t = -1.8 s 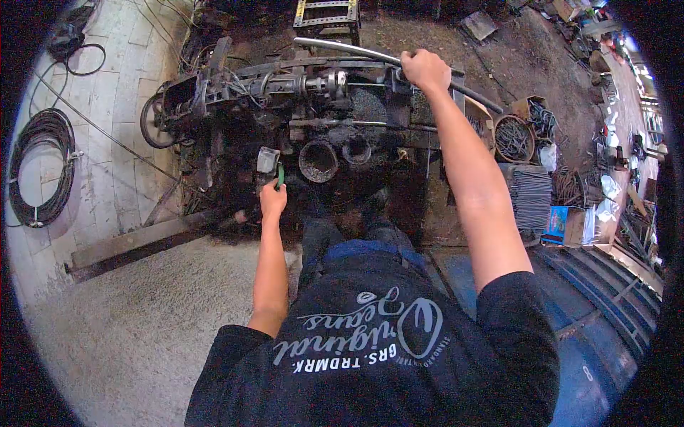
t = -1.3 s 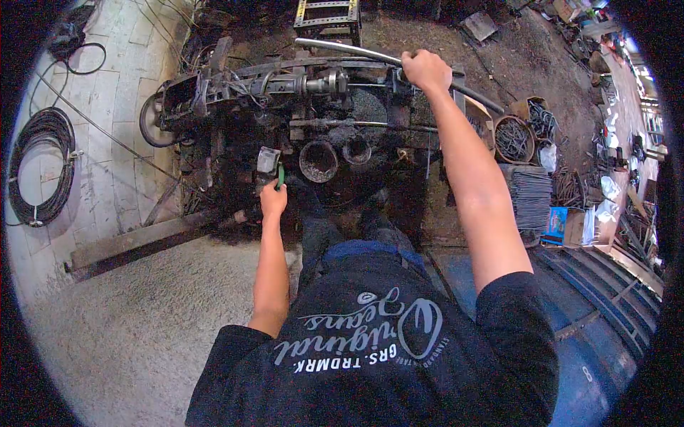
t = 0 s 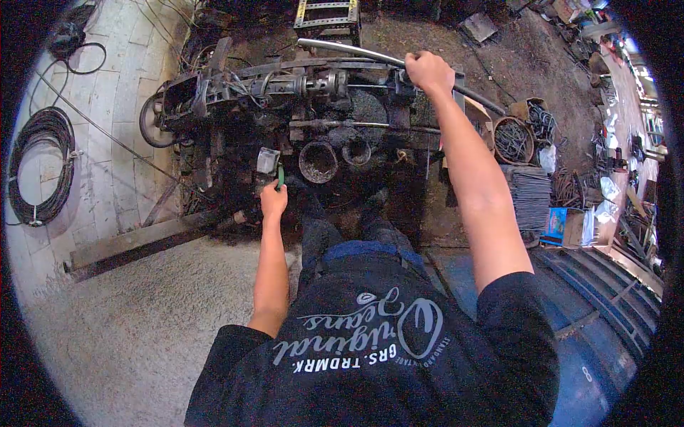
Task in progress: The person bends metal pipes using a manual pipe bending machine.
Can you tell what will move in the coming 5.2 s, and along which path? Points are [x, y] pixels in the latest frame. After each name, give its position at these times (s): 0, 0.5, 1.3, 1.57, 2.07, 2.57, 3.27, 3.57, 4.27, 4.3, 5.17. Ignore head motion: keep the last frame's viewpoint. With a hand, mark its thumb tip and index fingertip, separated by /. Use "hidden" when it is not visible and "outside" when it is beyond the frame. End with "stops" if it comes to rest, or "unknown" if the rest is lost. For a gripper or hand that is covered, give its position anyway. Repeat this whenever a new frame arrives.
left hand: [283, 185]/[276, 180] [284, 184]/[279, 179] [284, 184]/[277, 179] [284, 184]/[277, 179] [284, 186]/[279, 186] [291, 187]/[286, 188] [320, 48]/[323, 22] [336, 46]/[333, 42] [339, 111]/[327, 108] [338, 112]/[326, 108] [234, 163]/[222, 157]
right hand: [410, 55]/[422, 64] [411, 56]/[422, 64] [413, 55]/[424, 64] [412, 56]/[424, 65] [424, 58]/[433, 65] [424, 57]/[431, 59] [463, 76]/[468, 72] [506, 109]/[500, 101] [482, 35]/[481, 43] [480, 36]/[480, 45] [414, 65]/[426, 82]

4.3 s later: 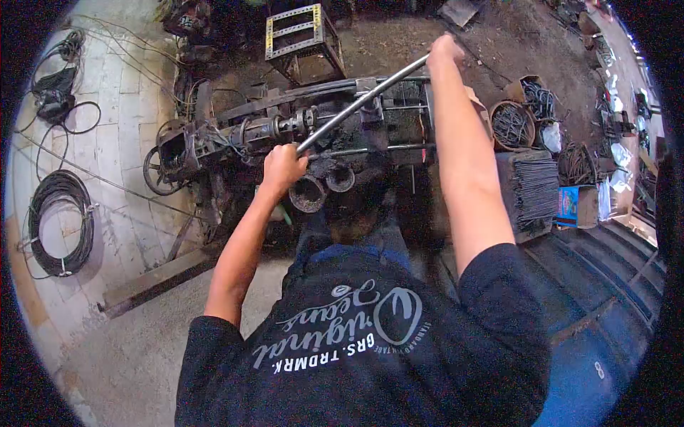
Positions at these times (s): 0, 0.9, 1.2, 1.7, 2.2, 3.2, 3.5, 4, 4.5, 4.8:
long steel pipe handle: [369, 95] [362, 101] [374, 98] [375, 94] [375, 94] [402, 92] [401, 93] [404, 94] [398, 95] [398, 95]
thin steel rod: [402, 107] [402, 107] [402, 107] [402, 107] [418, 111] hidden hidden hidden hidden hidden
thin steel rod: hidden hidden hidden hidden hidden [428, 115] [421, 111] [412, 108] [417, 107] [378, 110]
left hand: [303, 158]/[293, 154] [228, 213]/[219, 206] [229, 206]/[218, 198] [248, 225]/[230, 215] [261, 218]/[242, 203] [377, 103]/[351, 97] [376, 103]/[353, 96] [333, 113]/[328, 85] [278, 136]/[264, 114] [251, 202]/[234, 190]
right hand: [440, 35]/[444, 45] [365, 96]/[386, 105] [334, 101]/[348, 95] [397, 124]/[395, 124] [446, 107]/[441, 111] [450, 123]/[449, 123] [437, 115]/[436, 114] [419, 113]/[416, 103] [434, 109]/[427, 104] [420, 113]/[415, 107]

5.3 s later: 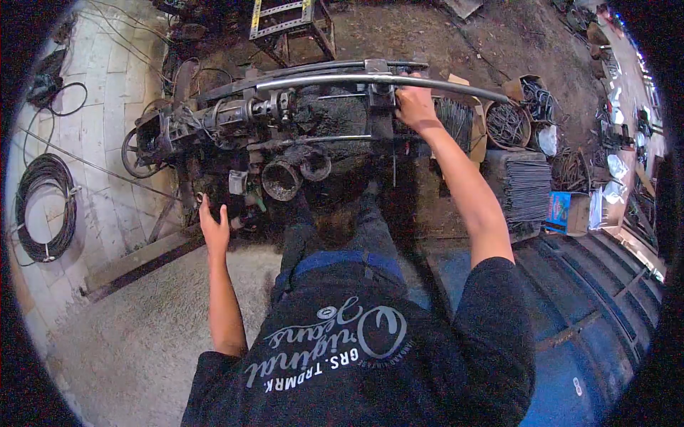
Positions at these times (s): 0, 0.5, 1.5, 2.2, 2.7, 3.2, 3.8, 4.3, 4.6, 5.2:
long steel pipe handle: [383, 79] [388, 79] [374, 77] [378, 76] [379, 74] [378, 77] [367, 73] stops
pink-handled small brush: hidden hidden hidden hidden hidden hidden hidden [378, 194] [288, 199] [285, 199]
right hand: [401, 106]/[401, 98] [428, 95]/[439, 73] unknown

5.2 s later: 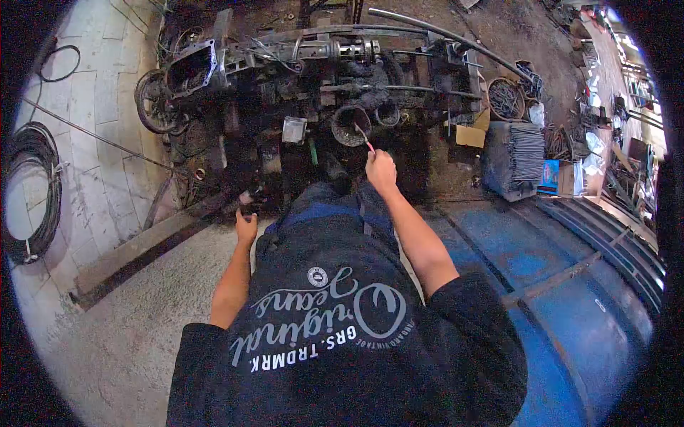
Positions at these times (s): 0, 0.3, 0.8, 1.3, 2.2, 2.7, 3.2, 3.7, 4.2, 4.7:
pink-handled small brush: [366, 140] [361, 141] [365, 146] [369, 145] [421, 66] [405, 67] [417, 66] [423, 84] [419, 70] [406, 66]
left hand: [254, 214]/[238, 206] [254, 193]/[235, 185] [257, 198]/[240, 189] [259, 192]/[240, 182] [255, 195]/[237, 186] [257, 197]/[240, 187] [255, 192]/[238, 182] [254, 191]/[237, 180] stops
right hand: [374, 155]/[377, 155] [373, 154]/[377, 153] [381, 164]/[382, 160] [382, 164]/[384, 162] [425, 81]/[422, 85] [408, 82]/[407, 87] [421, 81]/[420, 86] [427, 93]/[424, 98] [418, 76]/[417, 78] [408, 81]/[401, 86]

